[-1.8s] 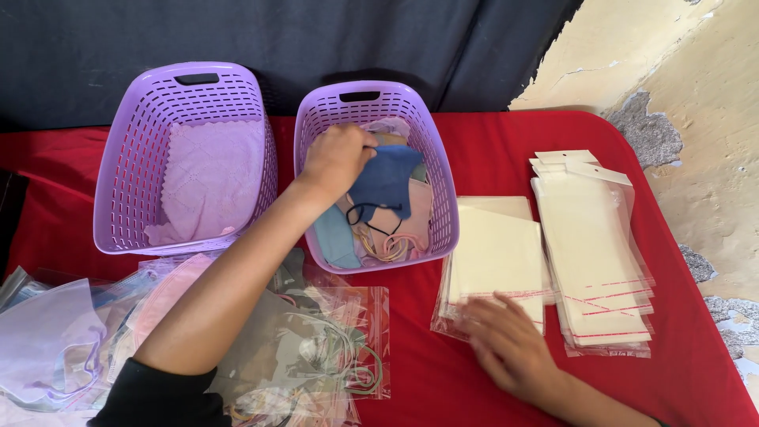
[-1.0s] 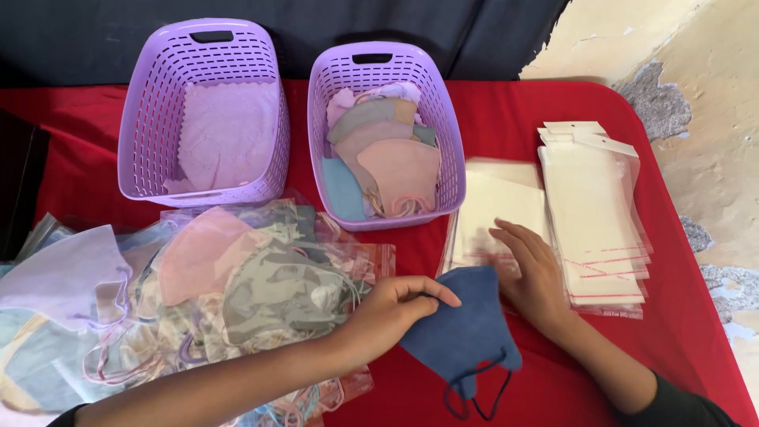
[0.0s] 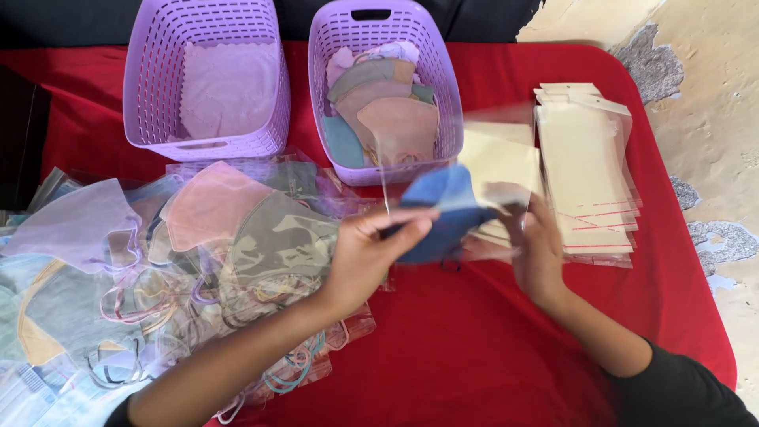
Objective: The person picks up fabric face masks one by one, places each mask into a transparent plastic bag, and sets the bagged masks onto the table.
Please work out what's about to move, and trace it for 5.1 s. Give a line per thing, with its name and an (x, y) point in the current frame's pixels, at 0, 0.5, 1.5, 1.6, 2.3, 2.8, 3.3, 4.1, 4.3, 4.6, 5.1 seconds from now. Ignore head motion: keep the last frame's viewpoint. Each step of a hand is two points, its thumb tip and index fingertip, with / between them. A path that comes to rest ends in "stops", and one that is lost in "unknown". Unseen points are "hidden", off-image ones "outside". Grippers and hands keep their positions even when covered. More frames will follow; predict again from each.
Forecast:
blue fabric face mask: (441, 211) (450, 200) (452, 249) (454, 246) (462, 257) (483, 234) (532, 169) (501, 211) (495, 189) (478, 222) (461, 221)
transparent plastic bag: (451, 190) (436, 198) (446, 203) (449, 195) (424, 216) (427, 227) (419, 244) (445, 270) (439, 272) (439, 263) (426, 231)
left hand: (432, 228)/(437, 214) (396, 190)/(400, 179) (432, 220)/(433, 201) (432, 222)/(430, 192) (434, 225)/(440, 248) (421, 213)/(437, 205) (429, 233)/(439, 225) (442, 263)/(454, 240) (440, 258)/(453, 226) (438, 247)/(452, 234) (345, 166)/(430, 175)
right hand: (523, 214)/(504, 187) (478, 208)/(512, 159) (470, 221)/(473, 213) (472, 220)/(474, 214) (471, 234)/(465, 231) (485, 207)/(481, 207) (563, 171)/(580, 157) (526, 200)/(530, 181) (533, 179)/(538, 163) (509, 201)/(504, 189) (488, 210)/(488, 187)

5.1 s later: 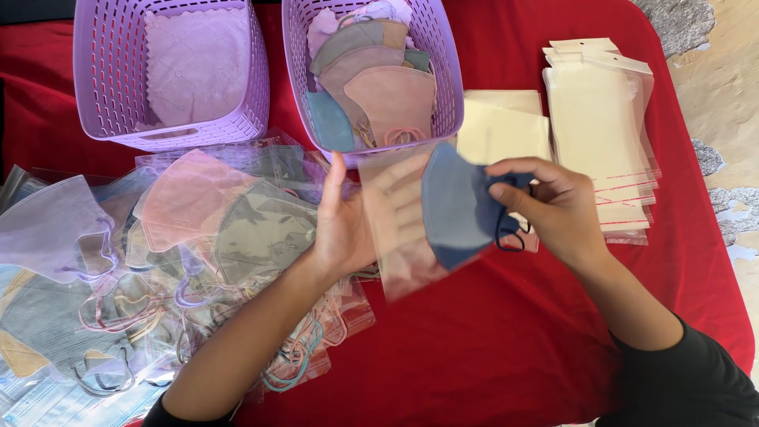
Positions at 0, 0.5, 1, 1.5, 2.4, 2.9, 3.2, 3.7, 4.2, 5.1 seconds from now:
blue fabric face mask: (465, 205) (455, 204) (453, 208) (438, 219) (283, 221) (292, 200) (277, 202) stops
pink fabric face mask: (391, 98) (391, 98) (391, 98) (391, 98) (391, 98) (391, 98) (391, 98) (399, 109) (406, 62) (463, 270)
transparent plastic bag: (427, 219) (436, 202) (445, 208) (450, 213) (301, 222) (306, 206) (290, 212) stops
left hand: (333, 151)/(429, 155) (412, 205)/(423, 167) (431, 217)/(438, 172) (430, 220)/(444, 196) (276, 201)/(272, 154) (275, 170)/(275, 147) (327, 102)/(340, 72) (408, 89)/(396, 69) (398, 40)/outside (444, 250)/(466, 234)
right hand: (495, 192)/(495, 166) (481, 198)/(481, 179) (481, 192)/(481, 176) (462, 211)/(470, 189) (504, 199)/(489, 190) (451, 232)/(457, 201) (454, 235)/(452, 206) (454, 235)/(452, 205) (480, 220)/(480, 186) (502, 177)/(501, 171)

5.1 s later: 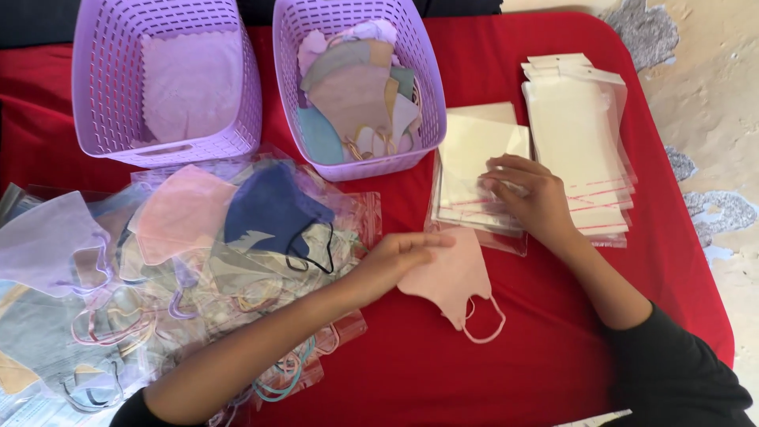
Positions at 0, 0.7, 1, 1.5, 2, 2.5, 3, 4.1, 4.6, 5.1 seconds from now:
pink fabric face mask: (451, 273) (446, 254) (438, 223) (464, 205) (445, 244) (464, 222) (471, 248) (478, 226) (444, 295) (453, 247)
transparent plastic bag: (479, 187) (426, 221) (408, 210) (376, 206) (442, 272) (448, 258) (416, 252) (420, 280) (409, 311) (427, 254)
left hand: (432, 254)/(453, 238) (430, 238)/(446, 232) (416, 216)/(432, 208) (386, 204)/(402, 182) (427, 251)/(445, 260) (418, 247)/(402, 201) (391, 204)/(431, 231) (432, 265)/(439, 251) (406, 201)/(426, 200) (360, 174)/(413, 176)
right hand: (486, 184)/(484, 179) (463, 263)/(465, 247) (489, 216)/(479, 182) (498, 204)/(509, 180) (494, 208)/(462, 221) (491, 208)/(488, 199) (482, 226)/(478, 220) (503, 210)/(498, 182) (452, 266)/(443, 243) (480, 213)/(475, 206)

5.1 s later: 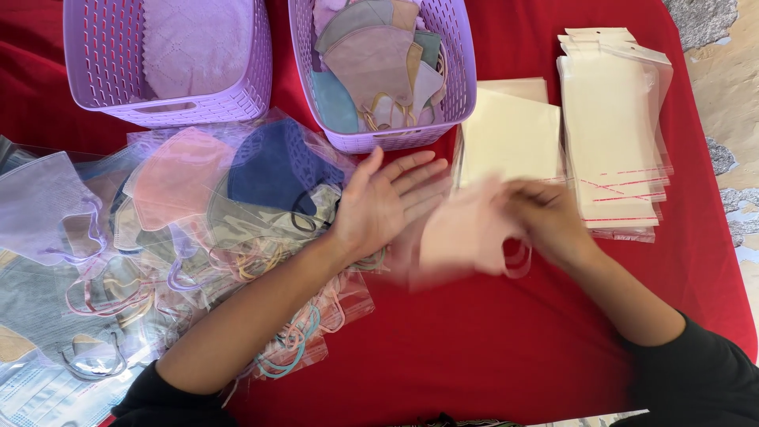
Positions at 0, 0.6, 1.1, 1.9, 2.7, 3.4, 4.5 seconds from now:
pink fabric face mask: (468, 231) (480, 194) (478, 190) (465, 205) (466, 221) (455, 222) (293, 208)
transparent plastic bag: (441, 237) (461, 188) (467, 181) (458, 197) (471, 218) (466, 219) (309, 216)
left hand: (378, 146)/(434, 152) (438, 208)/(440, 191) (433, 196)/(439, 184) (433, 193)/(432, 165) (447, 223)/(445, 178) (447, 225)/(449, 181) (282, 183)/(288, 140)
right hand: (501, 197)/(496, 189) (521, 182)/(565, 134) (522, 201)/(587, 174) (503, 197)/(503, 180) (489, 217)/(491, 204) (480, 222)/(482, 222) (509, 200)/(499, 189)

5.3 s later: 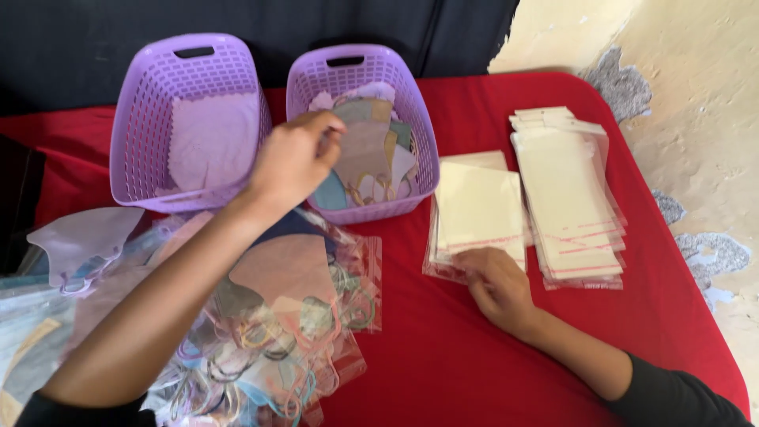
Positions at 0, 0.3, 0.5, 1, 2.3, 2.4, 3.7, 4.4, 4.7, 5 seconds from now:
grey-mauve fabric face mask: (362, 151) (362, 151) (365, 156) (362, 158) (440, 327) (440, 322) (486, 235) (445, 271) (447, 267) (468, 265)
transparent plastic bag: (474, 223) (474, 223) (474, 223) (474, 223) (461, 247) (431, 258) (378, 247) (389, 260) (401, 254) (432, 265)
left hand: (339, 139)/(343, 133) (362, 124)/(369, 122) (361, 147)/(354, 123) (352, 135)/(352, 125) (432, 292)/(447, 292) (439, 296)/(445, 280) (380, 250)/(397, 237) (432, 287)/(438, 263) (438, 316)/(441, 276) (418, 288)/(431, 266)
right hand: (466, 270)/(457, 263) (474, 270)/(458, 272) (470, 272)/(451, 274) (473, 243)/(471, 230) (461, 290)/(461, 285) (449, 313)/(444, 307) (518, 250)/(522, 238) (466, 268)/(461, 258) (469, 265)/(462, 259) (484, 252)/(478, 251)

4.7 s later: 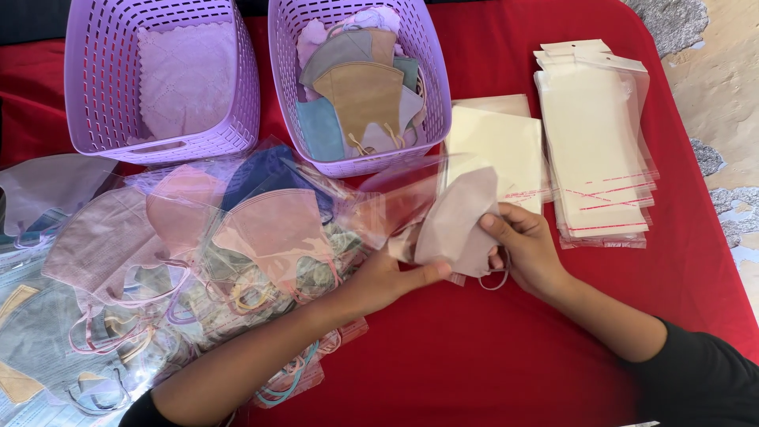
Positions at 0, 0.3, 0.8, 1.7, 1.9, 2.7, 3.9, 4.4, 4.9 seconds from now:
grey-mauve fabric face mask: (460, 223) (482, 220) (460, 240) (456, 229) (460, 226) (448, 233) (439, 235) (346, 231) (277, 235)
transparent plastic bag: (409, 208) (443, 220) (436, 235) (431, 231) (432, 225) (434, 228) (443, 233) (355, 231) (306, 244)
left hand: (449, 276)/(454, 233) (428, 246)/(442, 222) (424, 234)/(422, 188) (417, 233)/(417, 218) (419, 225)/(403, 179) (425, 238)/(399, 183) (412, 229)/(410, 202) (312, 225)/(312, 178) (258, 175)/(254, 150)
right hand: (483, 220)/(475, 214) (501, 206)/(493, 205) (477, 230)/(472, 224) (480, 217)/(477, 206) (484, 217)/(481, 204) (475, 227)/(471, 213) (474, 225)/(469, 210) (503, 215)/(493, 204) (464, 236)/(455, 217)

